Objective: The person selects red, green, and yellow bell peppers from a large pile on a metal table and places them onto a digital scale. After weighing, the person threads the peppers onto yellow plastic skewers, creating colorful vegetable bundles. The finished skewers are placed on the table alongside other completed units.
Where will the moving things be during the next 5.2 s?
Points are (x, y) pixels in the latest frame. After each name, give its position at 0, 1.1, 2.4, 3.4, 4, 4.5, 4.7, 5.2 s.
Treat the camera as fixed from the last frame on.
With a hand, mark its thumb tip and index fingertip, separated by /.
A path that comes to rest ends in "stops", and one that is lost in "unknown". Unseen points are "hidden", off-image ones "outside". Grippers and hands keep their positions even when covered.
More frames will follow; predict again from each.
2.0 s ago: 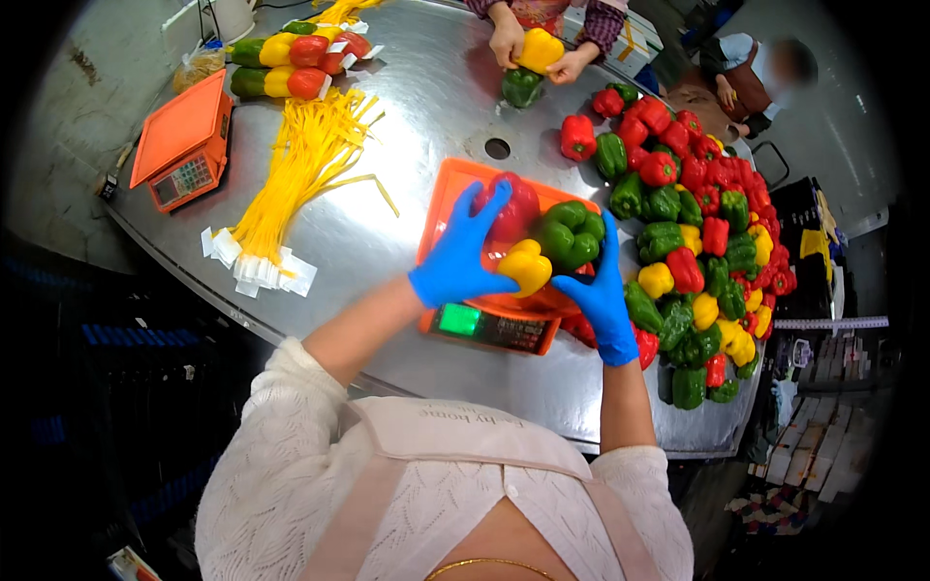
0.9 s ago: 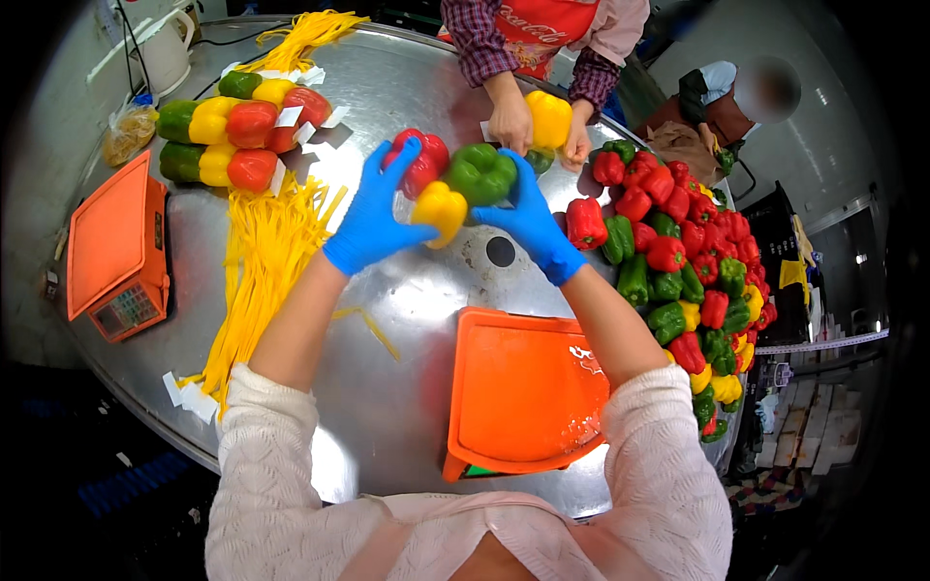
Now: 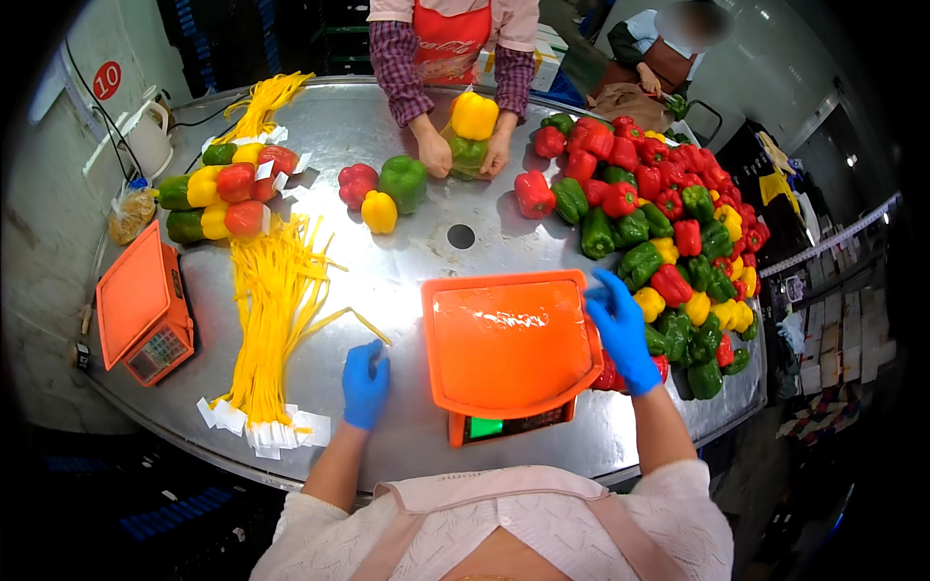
right hand: (590, 304)/(596, 274) (581, 427)/(587, 425) (586, 423)/(589, 424) stops

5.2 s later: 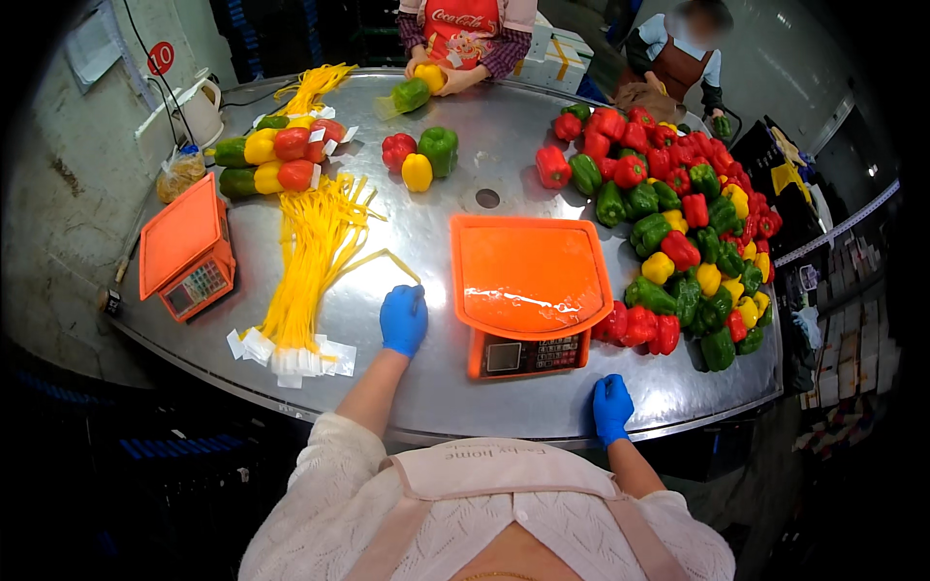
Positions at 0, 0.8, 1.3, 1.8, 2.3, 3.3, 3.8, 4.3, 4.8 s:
left hand: (420, 298)/(422, 293) (418, 299)/(418, 293) (419, 315)/(415, 295) stops

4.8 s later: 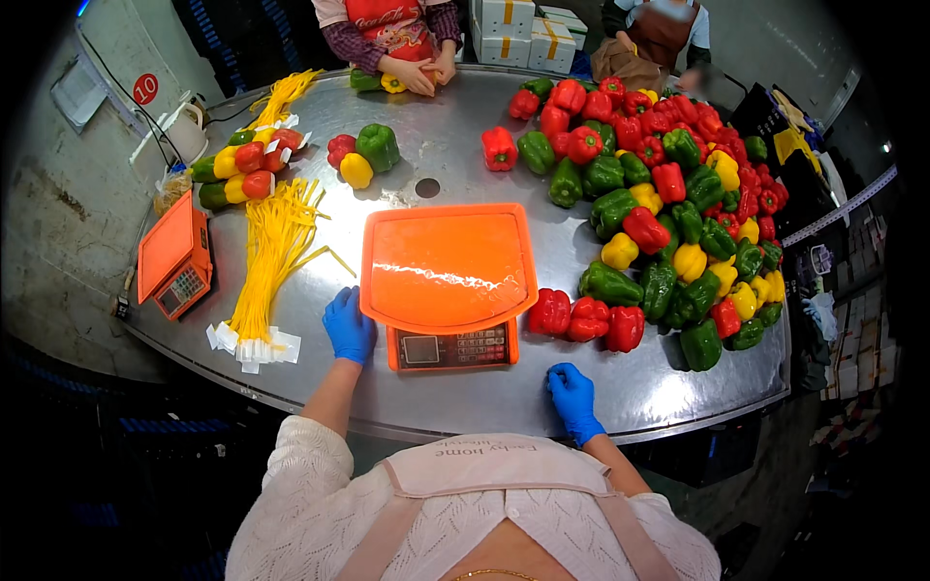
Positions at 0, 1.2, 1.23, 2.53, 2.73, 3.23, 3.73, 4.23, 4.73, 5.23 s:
lobed red bell pepper: (587, 320) (587, 320) (587, 320) (587, 320) (587, 320) (587, 320) (604, 292) (470, 263) (474, 269) (474, 269)
long green bell pepper: (610, 285) (610, 285) (610, 285) (610, 285) (610, 285) (610, 285) (610, 285) (610, 285) (590, 283) (492, 208)
right hand: (552, 376)/(552, 375) (552, 375)/(552, 373) (552, 375)/(552, 373) (584, 373)/(581, 372) (582, 373)/(580, 373) (599, 339)/(616, 311) (588, 308)/(610, 264) (482, 280)/(499, 227) (596, 314)/(609, 284) (518, 245)/(517, 182)

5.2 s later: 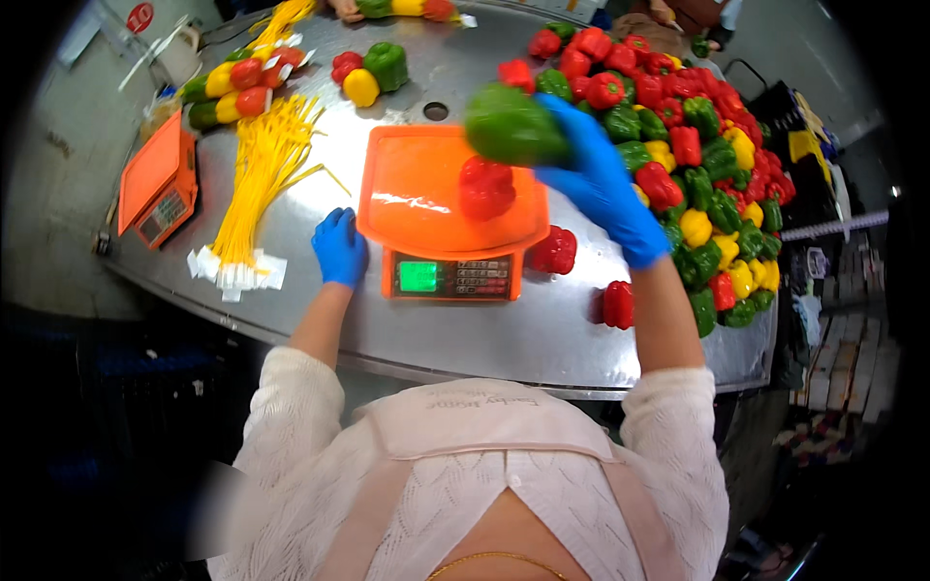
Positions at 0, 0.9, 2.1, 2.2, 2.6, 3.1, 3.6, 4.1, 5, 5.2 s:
long green bell pepper: (517, 128) (405, 167) stops
small yellow bell pepper: (632, 201) (632, 201) (617, 246) (626, 251) stops
round yellow bell pepper: (722, 250) (722, 250) (722, 250) (722, 250) (722, 250) (727, 245) (643, 192) (508, 151) (527, 153) (527, 153)
elongated red bell pepper: (658, 187) (658, 187) (623, 204) (616, 202) stops
left hand: (354, 232)/(350, 215) (357, 228)/(352, 214) (345, 228)/(337, 211) (338, 230)/(333, 214) (312, 261)/(298, 246) (320, 257)/(304, 245) (338, 259)/(323, 244) (355, 263)/(334, 245) stops
right hand: (538, 171)/(545, 106) (645, 218)/(665, 197) (605, 257)/(624, 224) (636, 251)/(654, 227) (739, 262)/(743, 263) (714, 241)/(732, 236) (647, 214)/(661, 171) (523, 154)/(516, 130) (594, 199)/(607, 165) (605, 186)/(606, 173)

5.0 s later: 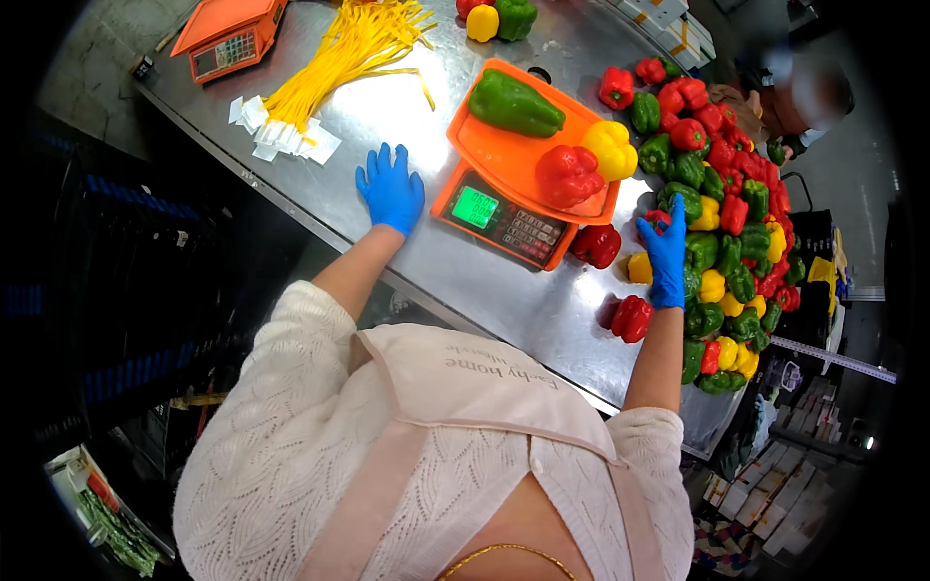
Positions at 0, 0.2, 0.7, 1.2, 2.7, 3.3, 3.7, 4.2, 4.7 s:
round yellow bell pepper: (609, 150) (609, 150) (593, 146) (678, 248) (663, 261) stops
large yellow bell pepper: (725, 352) (725, 352) (725, 352) (725, 352) (678, 189) (607, 146) (615, 141) (620, 136) (603, 149)
left hand: (413, 177)/(401, 148) (410, 178)/(398, 149) (403, 176)/(392, 149) (384, 164)/(379, 142) (398, 173)/(388, 149) (412, 182)/(400, 153) unknown
right hand: (645, 219)/(668, 197) (661, 212)/(665, 202) (590, 178)/(609, 129) (663, 258)/(696, 240) (692, 196)/(694, 163) (600, 151)/(634, 118) (617, 146)/(638, 135) (619, 152)/(636, 134) (633, 151)/(633, 147)

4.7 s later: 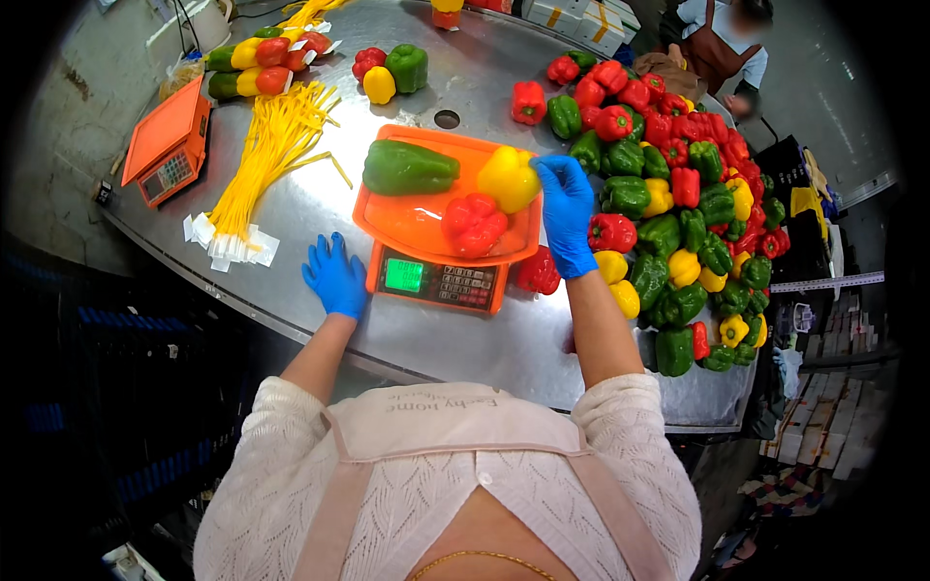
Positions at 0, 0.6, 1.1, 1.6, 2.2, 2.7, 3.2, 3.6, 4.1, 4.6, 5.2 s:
lobed red bell pepper: (474, 225) (474, 225) (474, 225) (474, 225) (474, 225) (474, 225) (474, 225) (477, 226) (465, 81) (434, 105) (421, 103)
large yellow bell pepper: (509, 179) (501, 177) (501, 177) (501, 177) (501, 177) (502, 175) (503, 185) (507, 181) (518, 66) (472, 92) (447, 82)
left hand: (355, 261)/(336, 236) (357, 259)/(337, 235) (355, 258)/(338, 235) (355, 259)/(335, 236) (330, 231)/(310, 214) (410, 191)/(416, 130) (460, 231)/(455, 145) (479, 262)/(473, 180) (461, 116)/(459, 51) (429, 123)/(430, 85) (382, 122)/(382, 97)
right hand: (542, 168)/(541, 164) (621, 221)/(621, 212) (598, 220)/(602, 204) (534, 179)/(534, 166) (536, 172)/(540, 152) (502, 198)/(519, 149) (512, 216)/(523, 161) (512, 216)/(527, 159) (515, 100)/(542, 58) (466, 114)/(487, 85) (474, 141)/(467, 101)

